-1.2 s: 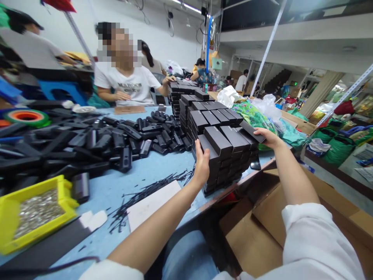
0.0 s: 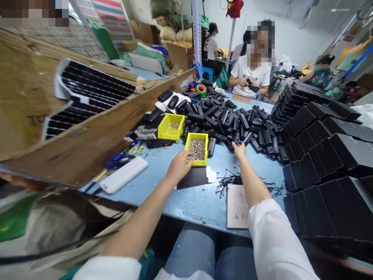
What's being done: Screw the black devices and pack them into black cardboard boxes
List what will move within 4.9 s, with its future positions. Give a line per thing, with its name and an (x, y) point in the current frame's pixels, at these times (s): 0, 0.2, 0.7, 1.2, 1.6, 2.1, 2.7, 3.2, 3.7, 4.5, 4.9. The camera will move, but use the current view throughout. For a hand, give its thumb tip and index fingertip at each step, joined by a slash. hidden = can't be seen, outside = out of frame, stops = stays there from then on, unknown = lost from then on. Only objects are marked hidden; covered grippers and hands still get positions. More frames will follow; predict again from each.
black oblong device: (237, 138) (243, 160) (250, 201) (249, 189) (246, 192) (253, 200) (255, 199) (255, 199) (255, 205) (209, 189) hidden
black folding cardboard box: (194, 177) (194, 177) (194, 177) (194, 177) (194, 177) (195, 176) (211, 213) (221, 215) (204, 195) (207, 193) (217, 193)
left hand: (193, 159)/(194, 156) (201, 153)/(201, 154) (217, 178)/(218, 177) (227, 197)/(229, 196) (229, 201)/(223, 200) (195, 181)/(193, 170) (214, 231)/(212, 194) (229, 224)/(219, 185) (198, 185)/(200, 181) (213, 201)/(205, 184) (220, 203)/(214, 180)
right hand: (233, 141)/(241, 141) (242, 164)/(241, 162) (247, 194)/(246, 190) (258, 181)/(249, 176) (256, 183)/(245, 180) (254, 189)/(258, 183) (221, 222)/(224, 217) (225, 213)/(216, 203) (252, 209)/(251, 197) (232, 167)/(234, 169) (226, 190)/(225, 187)

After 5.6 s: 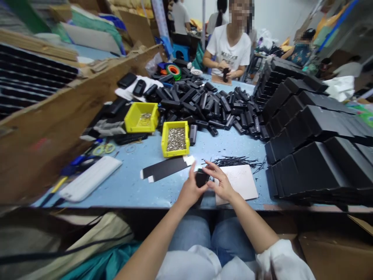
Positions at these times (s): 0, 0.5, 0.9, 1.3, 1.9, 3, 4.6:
black folding cardboard box: (202, 179) outside hidden hidden hidden hidden hidden
black oblong device: (193, 134) (193, 134) (193, 134) (191, 135) (236, 183) (232, 177) (237, 180)
black folding cardboard box: (166, 168) (166, 168) (166, 168) (166, 168) (166, 168) (166, 168) (165, 177)
left hand: (208, 183)/(193, 164) (200, 172)/(198, 165) (169, 148)/(168, 146) (183, 162)/(183, 163) (179, 141)/(181, 140) (217, 187)/(208, 183) (174, 180)/(171, 171)
right hand: (202, 188)/(203, 171) outside (226, 172)/(227, 165) (191, 135)/(197, 133) (231, 183)/(234, 180) (240, 168)/(230, 169) (234, 176)/(242, 165)

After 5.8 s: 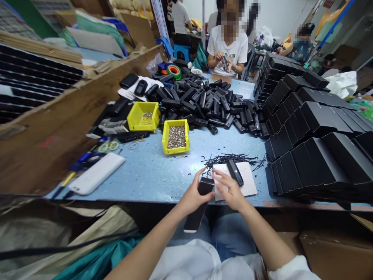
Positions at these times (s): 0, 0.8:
black folding cardboard box: (199, 202) (193, 181)
left hand: (211, 192)/(201, 168) (197, 191)/(187, 170)
right hand: (220, 184)/(218, 173) (206, 178)/(202, 160)

